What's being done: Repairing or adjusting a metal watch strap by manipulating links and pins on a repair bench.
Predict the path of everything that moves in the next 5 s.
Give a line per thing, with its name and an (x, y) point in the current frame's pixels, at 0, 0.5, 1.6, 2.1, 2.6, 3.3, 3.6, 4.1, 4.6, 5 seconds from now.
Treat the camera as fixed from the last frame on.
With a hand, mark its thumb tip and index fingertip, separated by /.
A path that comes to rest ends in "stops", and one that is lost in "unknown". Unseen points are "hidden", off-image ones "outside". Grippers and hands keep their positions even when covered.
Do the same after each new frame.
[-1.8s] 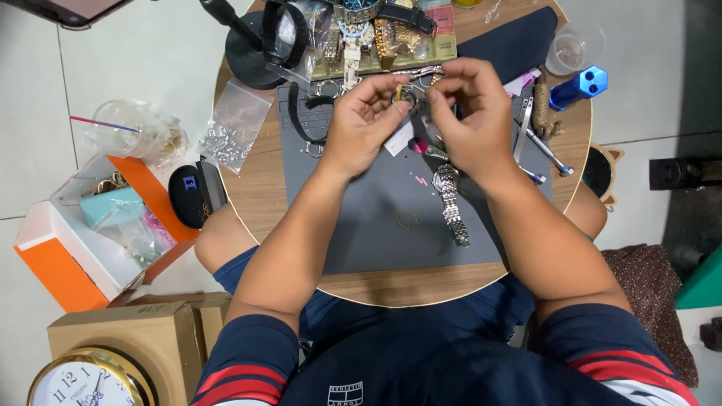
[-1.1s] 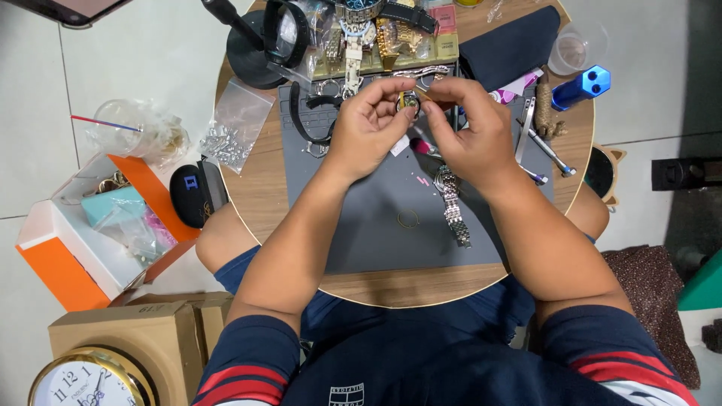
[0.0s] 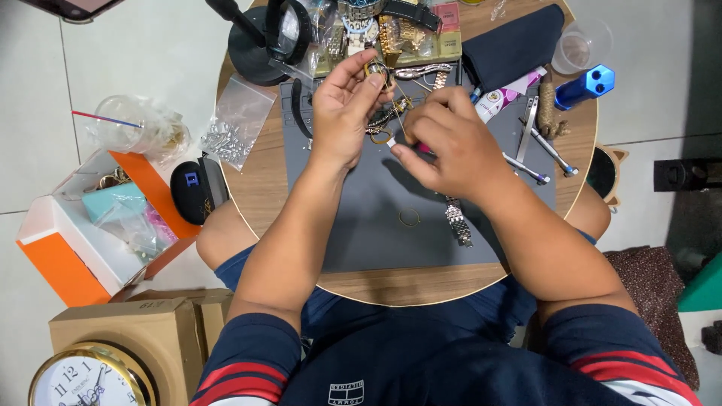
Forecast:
gold watch case: (377, 74) (372, 81) (402, 132) (414, 138) (417, 128) (394, 90) (388, 84) (392, 88) (411, 133) (410, 120)
yellow rubber band: (398, 115) (411, 144) (454, 119) (429, 157) (430, 151) (407, 107) (403, 109) (401, 109) (429, 132) (434, 108)
left hand: (380, 79)/(375, 53) (366, 89)/(369, 59) (395, 137)/(403, 117) (408, 142)/(423, 122) (418, 135)/(429, 116) (396, 93)/(397, 72) (383, 87)/(387, 66) (386, 93)/(392, 71) (405, 139)/(419, 120) (408, 125)/(416, 99)
right hand: (394, 146)/(415, 143) (411, 182)/(441, 173) (544, 92)/(492, 106) (518, 132)/(444, 76) (467, 146)/(429, 89) (415, 160)/(409, 132) (404, 149)/(406, 131) (404, 137)/(402, 126) (493, 93)/(452, 63) (507, 125)/(466, 35)

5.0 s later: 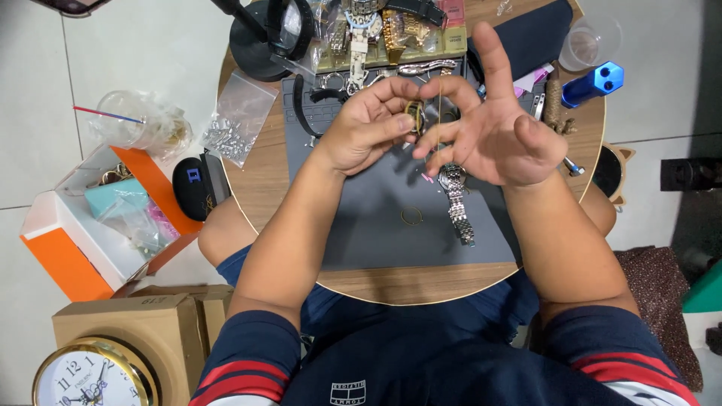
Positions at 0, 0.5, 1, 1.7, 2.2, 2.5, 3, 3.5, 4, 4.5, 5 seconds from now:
gold watch case: (414, 118) (402, 95) (395, 100) (402, 111) (412, 103) (410, 101) (412, 98) (414, 95) (413, 99) (399, 91) (379, 85)
left hand: (412, 124)/(421, 97) (404, 99)/(411, 77) (388, 104)/(398, 81) (396, 118)/(409, 91) (404, 108)/(425, 77) (400, 106)/(421, 74) (400, 106)/(417, 73) (410, 104)/(416, 78) (414, 107)/(418, 81) (402, 93)/(402, 68) (378, 90)/(384, 65)
right hand: (514, 125)/(472, 32) (422, 161)/(420, 119) (421, 125)/(432, 117) (517, 104)/(474, 34) (514, 112)/(482, 27) (477, 129)/(459, 54) (447, 134)/(441, 83) (426, 108)/(444, 108) (427, 106)/(446, 115) (433, 103)/(445, 80) (440, 93)/(442, 65)

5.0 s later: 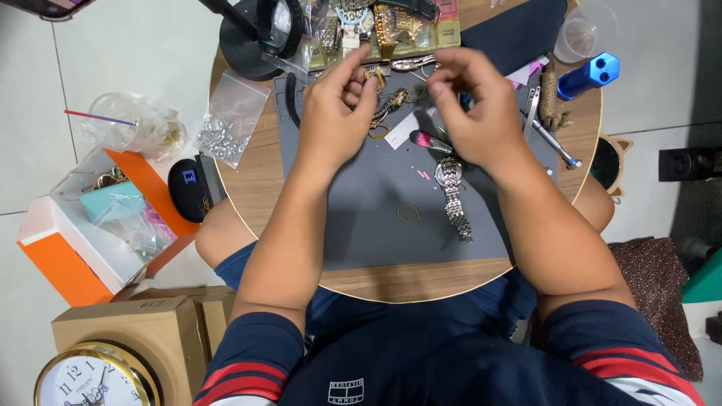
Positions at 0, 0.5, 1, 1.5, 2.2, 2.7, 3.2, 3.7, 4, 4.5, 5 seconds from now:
gold watch case: (373, 78) (376, 102) (378, 124) (380, 144) stops
silver metal bracelet watch: (452, 197) (452, 197) (452, 197) (452, 197) (452, 197) (459, 196) (456, 197) (448, 165) (420, 128) (409, 104) (407, 103)
yellow rubber band: hidden hidden hidden hidden hidden hidden hidden (470, 74) (459, 81) (442, 91) (436, 77)
left hand: (373, 83)/(378, 57) (387, 135)/(396, 138) (430, 150)/(443, 143) (438, 187)/(470, 156) (437, 181)/(462, 160) (443, 187)/(460, 160) (447, 182)/(458, 167) (436, 142)/(443, 127) (409, 108)/(417, 91) (391, 84)/(404, 67) (390, 84)/(407, 67)
right hand: (436, 84)/(437, 56) (429, 107)/(426, 98) (440, 116)/(446, 111) (457, 80)/(456, 81) (455, 70)/(456, 60) (459, 67)/(460, 59) (457, 68)/(458, 61) (474, 71)/(472, 59) (459, 76)/(454, 68) (443, 82)/(445, 74) (469, 70)/(459, 56)

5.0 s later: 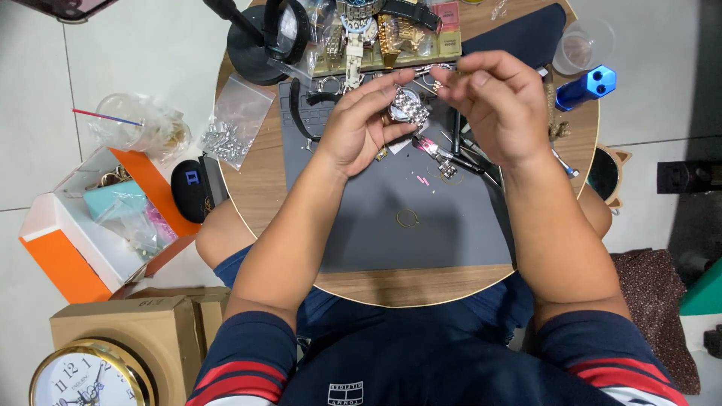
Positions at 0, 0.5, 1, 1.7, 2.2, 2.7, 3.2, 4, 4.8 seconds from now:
silver metal bracelet watch: (408, 111) (407, 104) (404, 100) (404, 97) (405, 100) (413, 102) (409, 104) (392, 108) (345, 178)
two-tone gold and silver watch bracelet: (403, 114) (403, 114) (403, 114) (403, 114) (403, 114) (403, 114) (403, 114) (403, 114) (352, 122)
yellow rubber band: (438, 86) (440, 128) (441, 166) stops
left hand: (392, 91)/(409, 76) (390, 90)/(406, 70) (385, 87)/(401, 64) (388, 90)/(403, 64) (392, 90)/(405, 66) (396, 92)/(406, 74) (397, 92)/(403, 72) (367, 77)/(371, 56) (333, 182)/(338, 164)
right hand: (469, 80)/(459, 66) (411, 122)/(420, 100) (410, 121)/(419, 96) (419, 116)/(423, 102) (420, 114)/(424, 99) (429, 111)/(434, 97) (428, 109)/(431, 93) (447, 143)/(425, 149) (380, 107)/(392, 105)

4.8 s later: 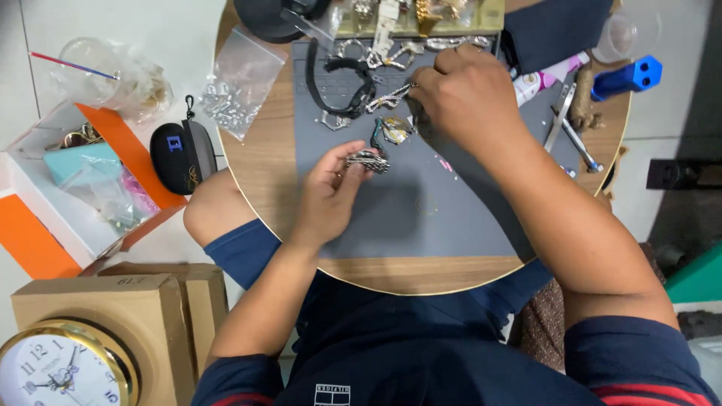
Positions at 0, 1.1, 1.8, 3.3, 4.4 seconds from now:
black strap watch: (340, 83) (329, 86) (440, 68) (428, 71) (428, 71)
two-tone gold and silver watch bracelet: (390, 98) hidden (426, 79) stops
left hand: (358, 164)/(363, 144) (361, 175)/(375, 159) (359, 169)/(369, 151) stops
right hand: (415, 82)/(430, 82) (380, 96)/(363, 86) (470, 86)/(462, 69) (362, 93)/(347, 90) (415, 150)/(416, 136)

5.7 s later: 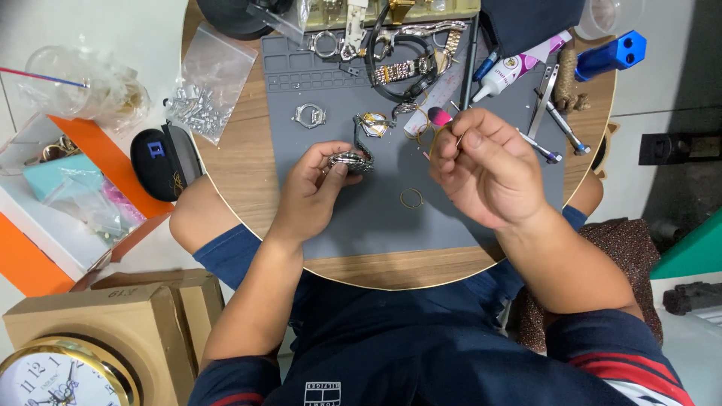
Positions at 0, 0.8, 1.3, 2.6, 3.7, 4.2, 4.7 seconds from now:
silver metal bracelet watch: (351, 160) (348, 158) (376, 175) (376, 145) (375, 185) (379, 204) (383, 164)
yellow rubber band: (460, 142) (418, 140) (405, 153) (467, 129) (520, 206) (533, 215) hidden
left hand: (341, 163)/(350, 146) (336, 163)/(342, 143) (358, 175)/(375, 152) (319, 141)/(334, 118) (312, 140)/(325, 123) (309, 144)/(322, 128) (322, 145)/(329, 129)
right hand: (467, 137)/(456, 129) (428, 147)/(423, 142) (414, 167)/(407, 173) (475, 128)/(471, 132) (507, 225)/(538, 238) (523, 219)/(519, 233) (487, 146)/(480, 137)

